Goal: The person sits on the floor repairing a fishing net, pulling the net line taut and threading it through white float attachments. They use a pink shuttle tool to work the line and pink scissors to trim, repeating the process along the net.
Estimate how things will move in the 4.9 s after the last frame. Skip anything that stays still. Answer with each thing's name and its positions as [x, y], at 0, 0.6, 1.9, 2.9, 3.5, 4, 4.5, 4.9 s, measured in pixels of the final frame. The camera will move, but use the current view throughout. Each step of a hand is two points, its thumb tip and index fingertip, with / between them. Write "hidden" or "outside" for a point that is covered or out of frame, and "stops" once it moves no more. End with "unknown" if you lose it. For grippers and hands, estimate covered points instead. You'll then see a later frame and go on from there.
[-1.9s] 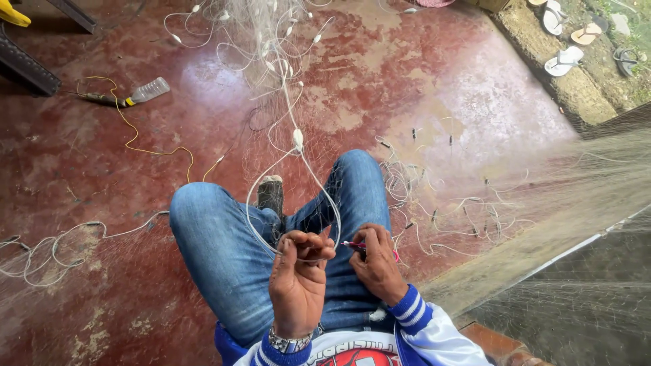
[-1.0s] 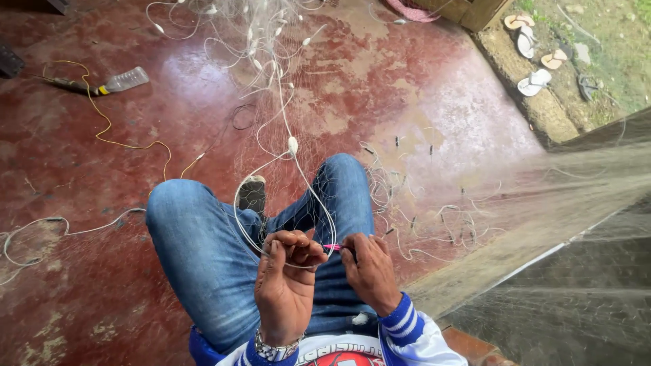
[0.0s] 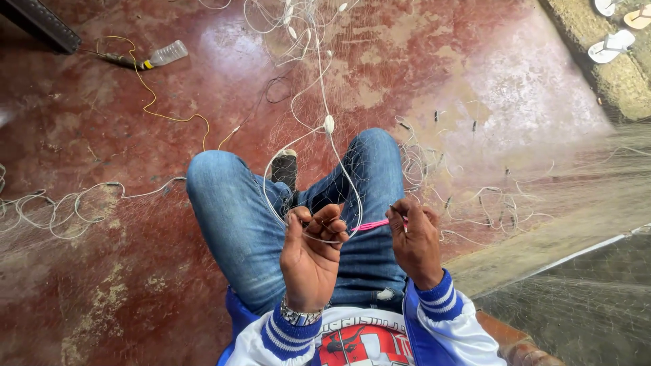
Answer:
pink-handled scissors: hidden hidden [412, 229] hidden hidden [413, 224] [416, 241] [348, 246]
fishing net with white float line: [325, 188] [333, 191] [326, 197] [328, 197] [323, 193] [324, 191] [324, 192] [312, 188]
left hand: [291, 217]/[308, 220] [294, 225]/[313, 234] [304, 232]/[318, 244] [306, 235]/[323, 246] [305, 230]/[321, 242] [305, 225]/[320, 237] [298, 222]/[310, 233] [282, 219]/[288, 227]
right hand: [391, 213]/[394, 211] [386, 241]/[368, 231] [354, 246]/[352, 240] [361, 243]/[358, 239] [357, 242]/[352, 236] [358, 235]/[356, 232] [393, 230]/[393, 219] [349, 186]/[319, 199]

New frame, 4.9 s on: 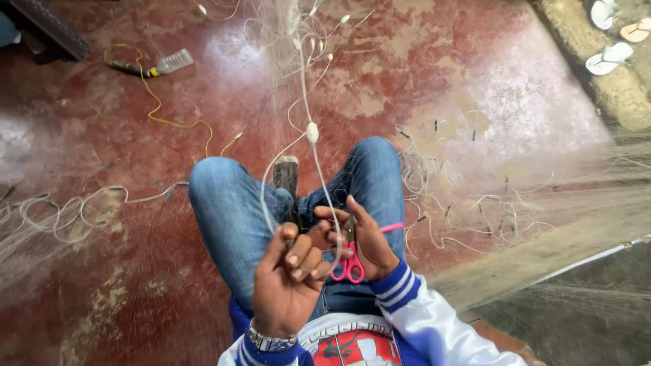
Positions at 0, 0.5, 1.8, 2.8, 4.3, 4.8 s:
pink-handled scissors: [349, 256] [361, 222] [380, 260] [369, 271] [384, 113] [521, 220]
fishing net with white float line: [313, 198] [291, 209] [296, 248] [276, 270] [252, 160] [302, 182]
left hand: [284, 230]/[289, 239] [265, 235]/[269, 242] [180, 239]/[180, 242] [173, 253]/[168, 239] [6, 304]/[20, 293] [107, 220]/[121, 213]
right hand: [350, 196]/[320, 209] [370, 170]/[353, 170] [382, 230]/[376, 224] [348, 248]/[343, 235] [408, 61]/[408, 66] [560, 182]/[564, 179]

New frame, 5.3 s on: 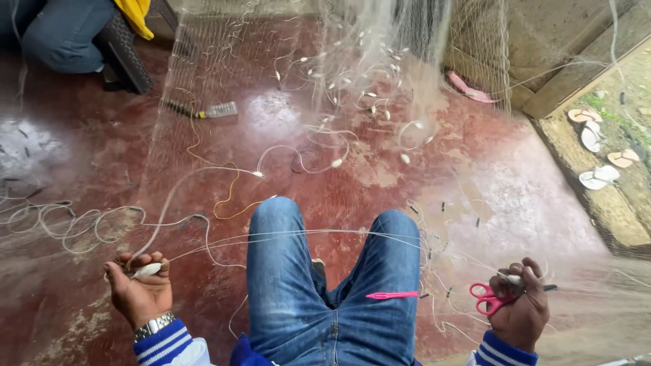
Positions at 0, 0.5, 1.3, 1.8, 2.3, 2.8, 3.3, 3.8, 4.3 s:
pink-handled scissors: [501, 298] [505, 299] [523, 301] [530, 301] [542, 298] [479, 298] [431, 317] [422, 352] [453, 354]
fishing net with white float line: [331, 232] [328, 232] [332, 230] [333, 234] [323, 238] [322, 193] [324, 163] [374, 249] [373, 268]
left hand: [107, 263]/[129, 257] [109, 267]/[133, 255] [133, 268]/[127, 255] [115, 277]/[106, 266] [107, 278]/[96, 267] [68, 290]/[55, 282] [80, 271]/[96, 257] [310, 197]/[333, 200] [274, 198]/[283, 195]
right hand: [526, 268]/[529, 263] [529, 273]/[534, 266] [568, 286]/[570, 284] [572, 287]/[576, 290] [568, 274]/[573, 285] [501, 272]/[506, 269] [448, 278]/[445, 276] [431, 308]/[423, 306] [464, 316]/[461, 309]

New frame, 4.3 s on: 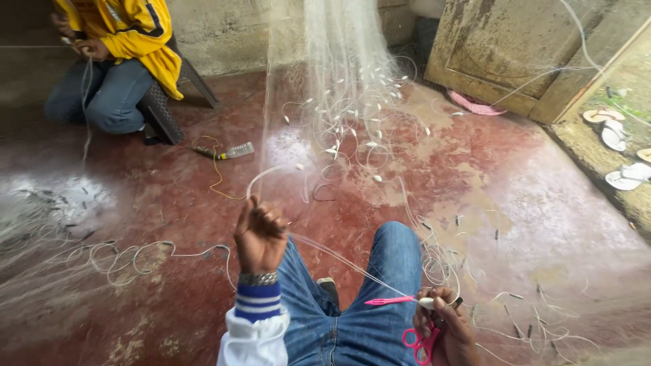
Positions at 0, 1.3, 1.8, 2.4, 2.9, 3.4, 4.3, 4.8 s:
pink-handled scissors: [426, 341] [417, 333] [416, 334] [406, 338] [408, 335] [422, 324] [423, 324] [413, 325]
fishing net with white float line: [341, 259] [322, 281] [319, 285] [346, 305] [380, 303] [365, 298] [313, 299] [312, 294]
left hand: [250, 203]/[256, 199] [210, 237]/[217, 233] [211, 236]/[211, 233] [242, 236]/[257, 224] [371, 290]/[391, 278] [279, 259]/[302, 260] [153, 294]/[166, 294] [165, 296]/[176, 296]
right hand: [435, 303]/[433, 297] [420, 301]/[419, 293] [415, 312]/[417, 296] [410, 312]/[402, 309] [415, 303]/[405, 293] [440, 290]/[444, 283] [432, 288]/[438, 285] [421, 285]/[422, 279]

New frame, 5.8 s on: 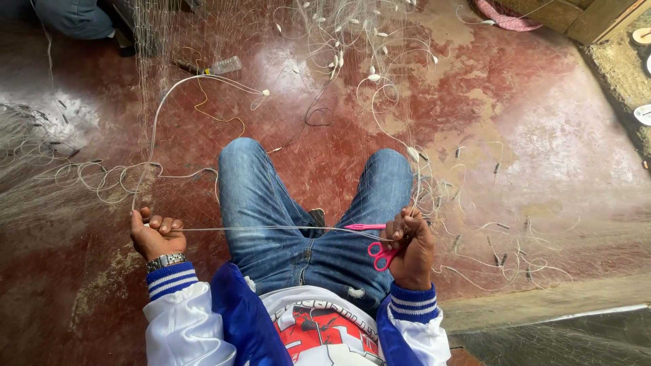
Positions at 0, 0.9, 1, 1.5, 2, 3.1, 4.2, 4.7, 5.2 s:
pink netting shuttle: [366, 227] [366, 227] [366, 227] [366, 227] [366, 227] [366, 227] [365, 234] [310, 206] [201, 209]
fishing net with white float line: [285, 228] [333, 224] [331, 224] [327, 238] [314, 225] [295, 224] [360, 215] [358, 214] [306, 210]
left hand: [134, 211]/[145, 210] [265, 191]/[275, 192] [256, 192]/[264, 192] [251, 190]/[263, 191] [217, 186]/[229, 188] [173, 185]/[184, 186] [355, 241]/[356, 232] [313, 204]/[315, 198] [205, 188]/[206, 187]
right hand: [406, 221]/[406, 212] [384, 226]/[386, 219] [386, 222]/[389, 216] [395, 219]/[390, 212] [390, 220]/[395, 213] [395, 219]/[391, 208] [399, 216]/[411, 203] [404, 226]/[419, 212] [387, 216]/[381, 211]

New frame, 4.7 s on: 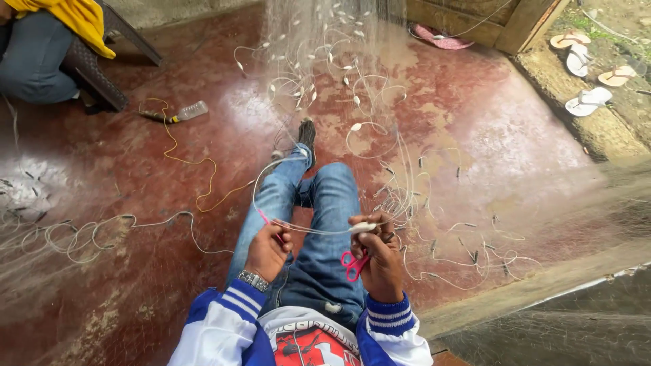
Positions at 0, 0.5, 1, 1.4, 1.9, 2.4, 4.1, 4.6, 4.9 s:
pink netting shuttle: [273, 229] [164, 245] [98, 290] [106, 287] [108, 285] [107, 285] hidden hidden hidden
pink-handled scissors: [358, 263] [344, 267] [329, 272] [336, 266] [336, 261] [338, 264] [365, 262] [351, 274] [339, 276]
fishing net with white float line: [320, 231] [269, 234] [234, 249] [239, 242] [242, 241] [247, 246] [209, 203] [192, 225] [186, 241]
left hand: [280, 228]/[282, 223] [170, 226]/[170, 226] [100, 267]/[98, 266] [109, 262]/[109, 261] [115, 261]/[115, 260] [116, 261]/[117, 260] unknown
right hand: [360, 234]/[371, 220] [343, 228]/[338, 224] [315, 235]/[315, 233] [325, 227]/[325, 222] [341, 222]/[341, 218] [342, 227]/[347, 218] [396, 225]/[384, 221] [358, 239]/[347, 233] [338, 236]/[328, 233]

